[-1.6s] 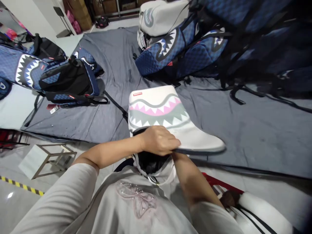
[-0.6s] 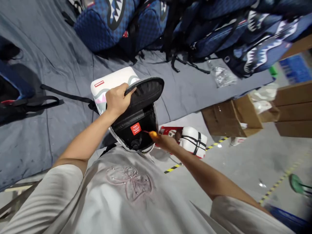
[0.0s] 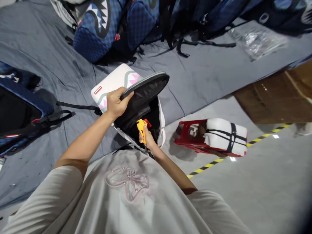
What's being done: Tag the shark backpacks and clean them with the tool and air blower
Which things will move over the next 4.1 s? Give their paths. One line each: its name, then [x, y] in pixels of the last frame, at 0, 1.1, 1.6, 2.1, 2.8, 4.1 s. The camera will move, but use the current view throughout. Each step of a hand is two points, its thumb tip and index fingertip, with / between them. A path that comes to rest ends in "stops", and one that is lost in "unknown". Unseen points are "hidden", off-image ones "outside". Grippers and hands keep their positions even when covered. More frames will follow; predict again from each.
white shark backpack with black back: [131, 105] [143, 101] [143, 104] [143, 106] [146, 110] [145, 95]
orange air blower gun: [142, 128] [156, 111] [173, 113] [151, 133] hidden [191, 89]
left hand: [134, 93]/[128, 99] [149, 99]/[146, 91] unknown
right hand: [148, 123]/[142, 133] [152, 110]/[160, 115] [163, 116]/[177, 114] [159, 134]/[156, 129] [141, 122]/[144, 123] [178, 89]/[186, 97]

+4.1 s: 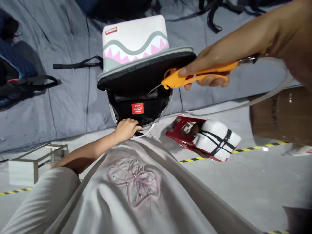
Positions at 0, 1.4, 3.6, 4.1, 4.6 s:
white shark backpack with black back: [139, 73] [125, 89] [150, 88] [274, 73] [245, 67]
orange air blower gun: [193, 75] [126, 141] hidden hidden hidden
left hand: [140, 125]/[138, 126] [102, 100]/[104, 85] unknown
right hand: [177, 71]/[184, 86] [125, 140]/[127, 138] [189, 116]/[190, 110] unknown

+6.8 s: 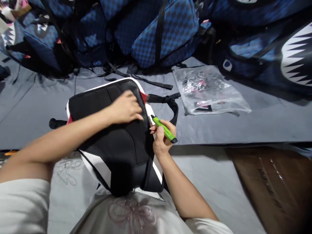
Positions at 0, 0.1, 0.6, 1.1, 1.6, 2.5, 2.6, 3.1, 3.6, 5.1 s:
white shark backpack with black back: [115, 136] [117, 136] [112, 134] [108, 132] [107, 130] [108, 127] [108, 126] [109, 132] [110, 132] [134, 160]
green pen-shaped tool: [164, 129] [164, 130] [158, 126] [153, 126] [153, 124] [152, 122] [154, 120] [154, 124] [152, 124] [138, 167]
left hand: [141, 117]/[133, 111] [133, 106]/[123, 101] [135, 124]/[136, 118] [135, 123]/[133, 122] [134, 122]/[133, 121] [135, 123]/[134, 122] [134, 123]/[133, 122] [134, 122]/[132, 122] [134, 121]/[132, 122] [127, 127]/[130, 103]
right hand: [160, 127]/[161, 121] [158, 128]/[160, 120] [152, 119]/[154, 114] [141, 119]/[143, 122] [141, 117]/[143, 122] [142, 115]/[144, 121] [141, 116]/[143, 122] [142, 118]/[143, 121] [141, 120]/[142, 122] [133, 154]/[126, 154]

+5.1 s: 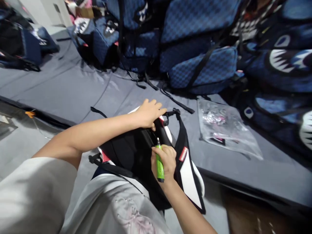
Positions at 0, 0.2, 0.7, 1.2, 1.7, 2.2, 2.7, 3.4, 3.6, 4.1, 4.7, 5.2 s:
white shark backpack with black back: [146, 159] [151, 158] [153, 153] [151, 150] [149, 148] [148, 148] [148, 149] [149, 147] [151, 148] [154, 157] [159, 155] [158, 154]
green pen-shaped tool: [159, 162] [167, 158] [176, 148] [172, 145] [167, 141] [166, 140] [165, 140] [165, 141] [165, 140] [156, 136] [158, 136] [150, 135]
left hand: [154, 128]/[165, 111] [156, 134]/[182, 118] [158, 131]/[180, 118] [156, 127]/[173, 111] [158, 127]/[172, 114] [159, 127]/[171, 114] [159, 127]/[172, 114] [158, 127]/[171, 114] [157, 127]/[172, 113] [144, 127]/[166, 106] [142, 119]/[166, 107] [137, 117]/[152, 100]
right hand: [156, 151]/[153, 148] [158, 152]/[158, 144] [167, 145]/[166, 139] [165, 143]/[162, 139] [160, 139]/[157, 133] [159, 137]/[156, 133] [158, 137]/[156, 133] [159, 137]/[157, 134] [159, 137]/[157, 133] [150, 132]/[148, 126] [153, 132]/[151, 127] [145, 132]/[144, 126]

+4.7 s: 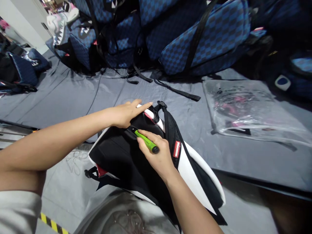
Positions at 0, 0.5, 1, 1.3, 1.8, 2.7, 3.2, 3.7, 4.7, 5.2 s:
white shark backpack with black back: [152, 164] [152, 163] [149, 162] [147, 161] [147, 160] [147, 155] [148, 156] [147, 156] [130, 154] [134, 153]
green pen-shaped tool: [146, 141] [138, 141] [134, 134] [133, 133] [135, 134] [132, 132] [132, 132] [134, 132] [134, 134] [175, 142]
left hand: [129, 122]/[153, 103] [122, 121]/[136, 98] [122, 122]/[137, 101] [122, 122]/[137, 101] [122, 121]/[136, 103] [123, 121]/[136, 103] [123, 120]/[136, 103] [124, 119]/[136, 102] [122, 119]/[132, 102] unknown
right hand: [139, 138]/[137, 131] [132, 138]/[130, 132] [130, 134]/[128, 130] [128, 133]/[126, 130] [128, 132]/[127, 129] [129, 134]/[124, 127] [130, 133]/[125, 127] [129, 133]/[125, 126] [131, 134]/[129, 129] [250, 137]/[243, 132]

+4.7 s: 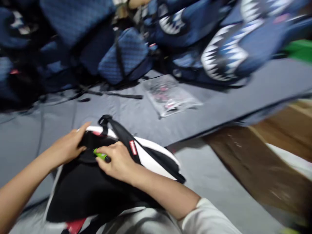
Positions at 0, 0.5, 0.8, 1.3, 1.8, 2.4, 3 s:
white shark backpack with black back: [110, 175] [114, 171] [117, 168] [120, 185] [115, 210] [111, 190] [106, 191]
green pen-shaped tool: [102, 156] [139, 144] [159, 138] [190, 128] [158, 174] [104, 163] [91, 160]
black and pink tag card: hidden hidden hidden [179, 119] [130, 171] hidden hidden
right hand: [99, 158]/[96, 154] [180, 114]/[176, 111] [177, 111]/[174, 111] [189, 122]/[180, 121] [142, 170]/[141, 168] [110, 158]/[107, 162] [95, 156]/[88, 157]

